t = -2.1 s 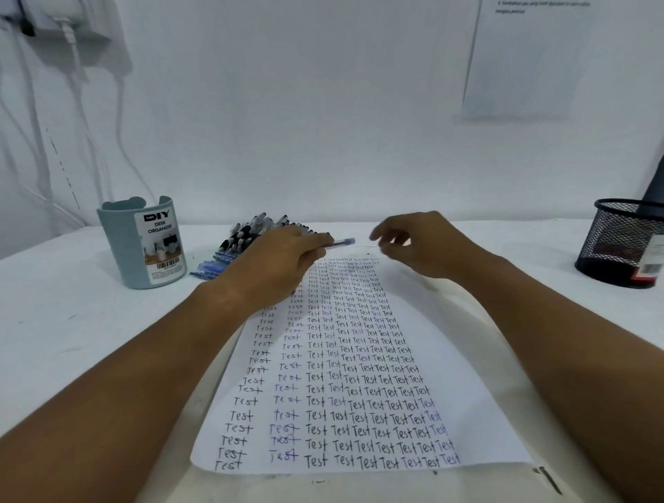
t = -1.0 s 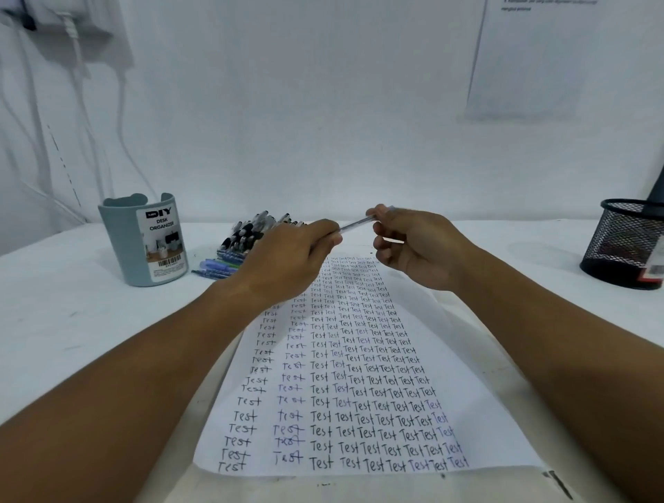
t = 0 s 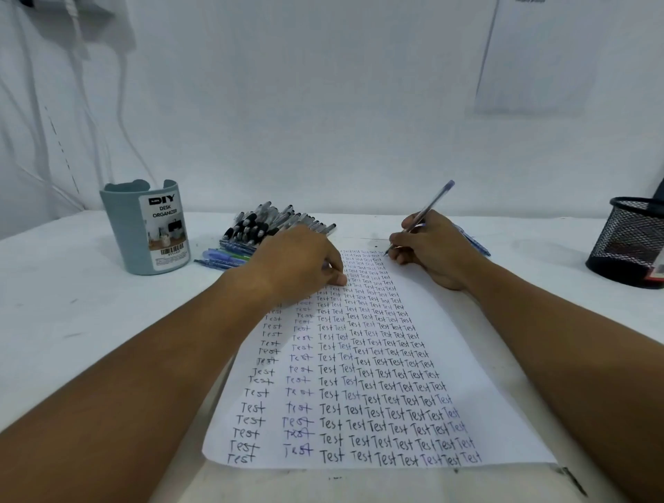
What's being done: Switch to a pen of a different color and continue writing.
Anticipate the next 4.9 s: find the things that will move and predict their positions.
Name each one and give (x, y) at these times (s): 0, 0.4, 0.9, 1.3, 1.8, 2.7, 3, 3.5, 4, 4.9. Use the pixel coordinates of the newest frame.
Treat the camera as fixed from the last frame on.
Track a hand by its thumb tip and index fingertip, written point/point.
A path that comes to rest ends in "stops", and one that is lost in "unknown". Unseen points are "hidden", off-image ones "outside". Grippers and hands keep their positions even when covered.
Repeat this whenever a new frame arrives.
clear ballpoint pen with blue end: (420, 217) (420, 219) (420, 220) (420, 219) (421, 218) (438, 209) (425, 208) (408, 207) (384, 213) (425, 204)
translucent blue pen cap: hidden hidden hidden hidden hidden hidden (335, 230) (344, 230) (343, 227) (392, 237)
left hand: (351, 274)/(347, 269) (351, 277)/(347, 270) (352, 279)/(347, 273) (352, 279)/(348, 271) (351, 279)/(349, 272) (340, 251)/(339, 223) (314, 238)/(329, 232) (324, 232)/(337, 237) (321, 224)/(333, 236) (282, 224)/(296, 227)
right hand: (393, 240)/(405, 225) (393, 247)/(403, 230) (391, 246)/(401, 230) (394, 248)/(404, 232) (396, 249)/(407, 232) (411, 220)/(415, 218) (413, 208)/(431, 196) (397, 210)/(421, 198) (392, 209)/(394, 207) (421, 184)/(413, 202)

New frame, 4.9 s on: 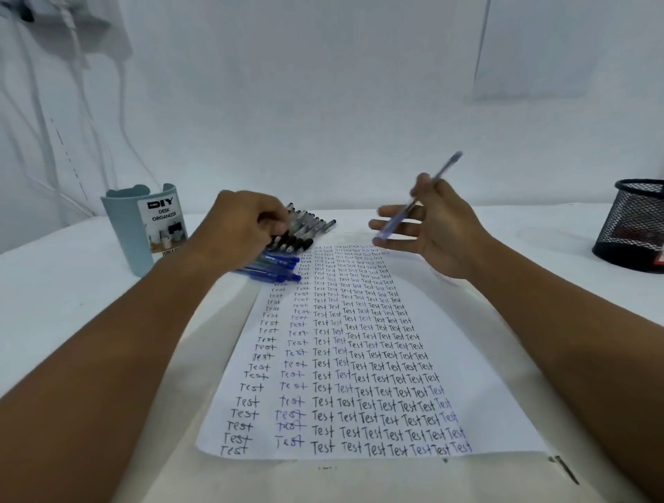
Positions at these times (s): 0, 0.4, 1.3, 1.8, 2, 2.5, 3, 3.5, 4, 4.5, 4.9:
clear ballpoint pen with blue end: (420, 196) (448, 191) (447, 219) hidden hidden hidden hidden hidden hidden hidden hidden
blue retractable pen: hidden hidden (267, 266) (301, 229) (310, 233) (326, 226) (353, 210) (440, 223) (421, 212) stops
left hand: (278, 223)/(292, 225) (255, 270)/(270, 269) (261, 267)/(270, 268) (286, 221)/(305, 224) (302, 225)/(318, 228) (315, 221)/(327, 219) (324, 218)/(332, 224) (349, 262)/(357, 257) (362, 278)/(365, 271) stops
right hand: (415, 176)/(408, 195) (449, 201)/(458, 223) (444, 214)/(452, 233) (400, 220)/(395, 213) (354, 227)/(351, 220) (360, 217)/(355, 217) (380, 183)/(374, 187) (436, 191)/(432, 184) (399, 224)/(417, 209) (392, 245)/(403, 226) (392, 242)/(403, 227)

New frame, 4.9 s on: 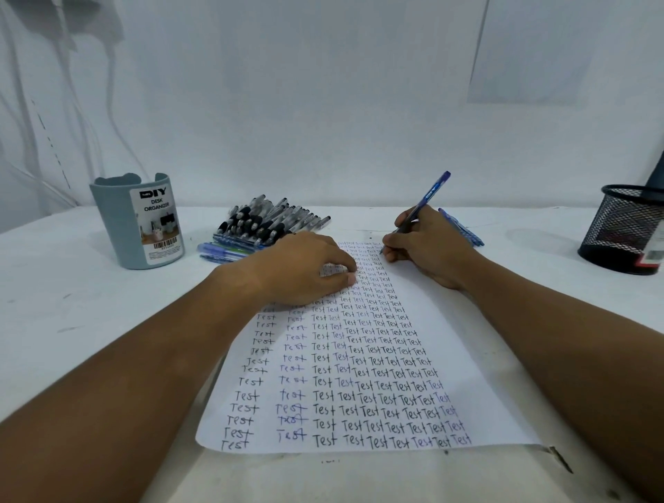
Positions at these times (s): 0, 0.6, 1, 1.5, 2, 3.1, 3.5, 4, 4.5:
blue retractable pen: (416, 211) (417, 210) (418, 210) (421, 209) (430, 207) (416, 202) (412, 200) (463, 208) (447, 218)
blue retractable pen: hidden hidden hidden hidden hidden (264, 271) (270, 270) (296, 245) (311, 236)
left hand: (358, 274)/(360, 267) (358, 275)/(360, 268) (358, 274)/(360, 267) (359, 274)/(361, 266) (323, 249)/(338, 247) (271, 279)/(277, 271) (271, 272)/(287, 270) (300, 227)/(313, 236) (313, 220)/(323, 223)
right hand: (388, 239)/(399, 224) (391, 242)/(400, 225) (393, 241)/(402, 226) (394, 240)/(403, 225) (397, 223)/(411, 218) (411, 174)/(402, 187) (404, 175)/(394, 188) (469, 214)/(473, 214) (453, 214)/(456, 230)

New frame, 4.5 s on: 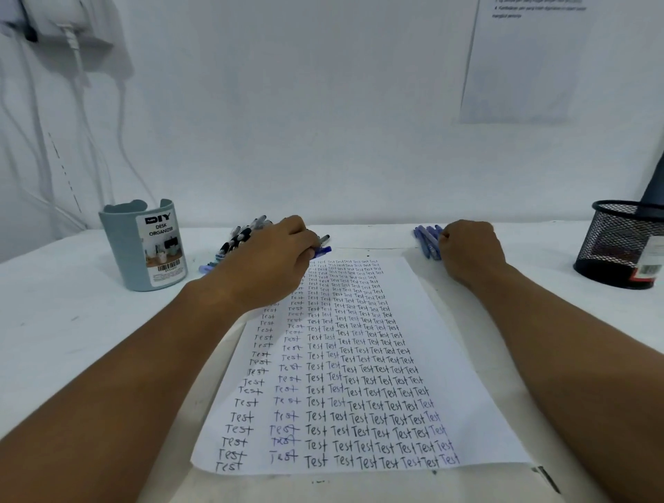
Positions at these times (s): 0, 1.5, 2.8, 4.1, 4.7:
blue retractable pen: (308, 256) (346, 226) (419, 225) (410, 232) (410, 231)
left hand: (309, 242)/(320, 243) (330, 242)/(330, 237) (343, 288)/(350, 284) (344, 291)/(350, 289) (343, 292)/(349, 290)
right hand: (448, 232)/(452, 247) (374, 208)/(365, 204) (411, 216)/(423, 217) (386, 267)/(395, 248) (387, 267)/(396, 250)

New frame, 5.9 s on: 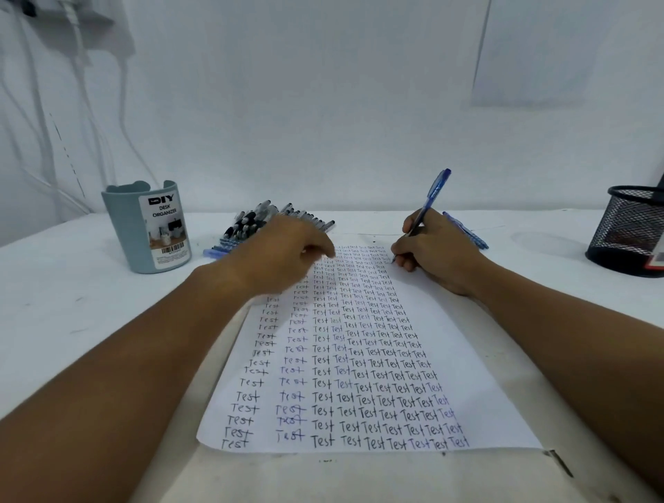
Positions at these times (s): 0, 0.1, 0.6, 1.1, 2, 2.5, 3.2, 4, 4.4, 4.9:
blue retractable pen: (422, 214) (429, 212) (430, 203) (431, 200) (455, 219) hidden hidden hidden hidden hidden
blue retractable pen with gray grip: hidden hidden (270, 255) (272, 253) (303, 232) (322, 227) (332, 230) (358, 221) (447, 226) (432, 218)
left hand: (322, 249)/(338, 249) (292, 235)/(310, 242) (265, 255)/(290, 240) (276, 256)/(294, 248) (289, 229)/(304, 225) (313, 227)/(330, 221) (322, 219)/(335, 221) (343, 231)/(345, 233) (340, 239)/(348, 233) (350, 273)/(360, 271)
right hand: (397, 250)/(407, 233) (399, 241)/(411, 228) (419, 190)/(407, 203) (422, 173)/(418, 188) (471, 217)/(468, 225) (449, 221)/(449, 238) (359, 233)/(358, 223) (386, 202)/(373, 205) (454, 190)/(443, 176) (436, 194)/(428, 210)

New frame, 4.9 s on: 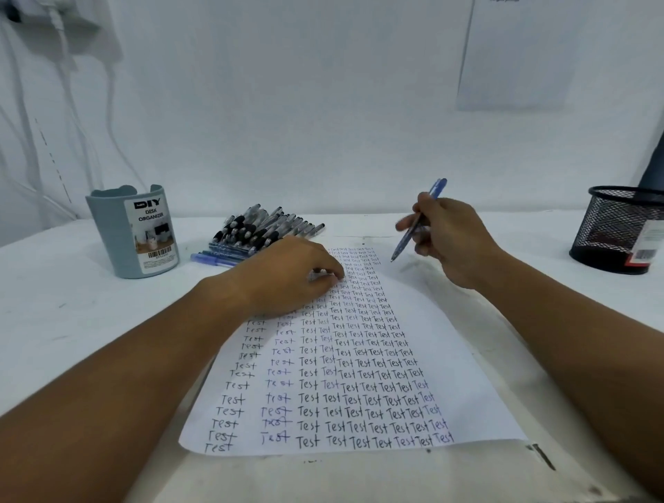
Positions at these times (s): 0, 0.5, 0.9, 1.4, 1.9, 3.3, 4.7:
blue retractable pen with gray grip: (419, 219) (412, 222) (413, 223) (413, 226) (413, 222) (417, 206) (403, 212)
left hand: (339, 275)/(349, 273) (337, 276)/(348, 274) (336, 278)/(348, 274) (336, 277)/(348, 274) (336, 277)/(348, 274) (237, 245)/(263, 252) (257, 255)/(272, 258)
right hand: (423, 196)/(415, 211) (384, 251)/(398, 233) (385, 252)/(399, 234) (383, 252)/(397, 234) (388, 254)/(399, 235) (412, 185)/(401, 212) (389, 219)/(385, 216)

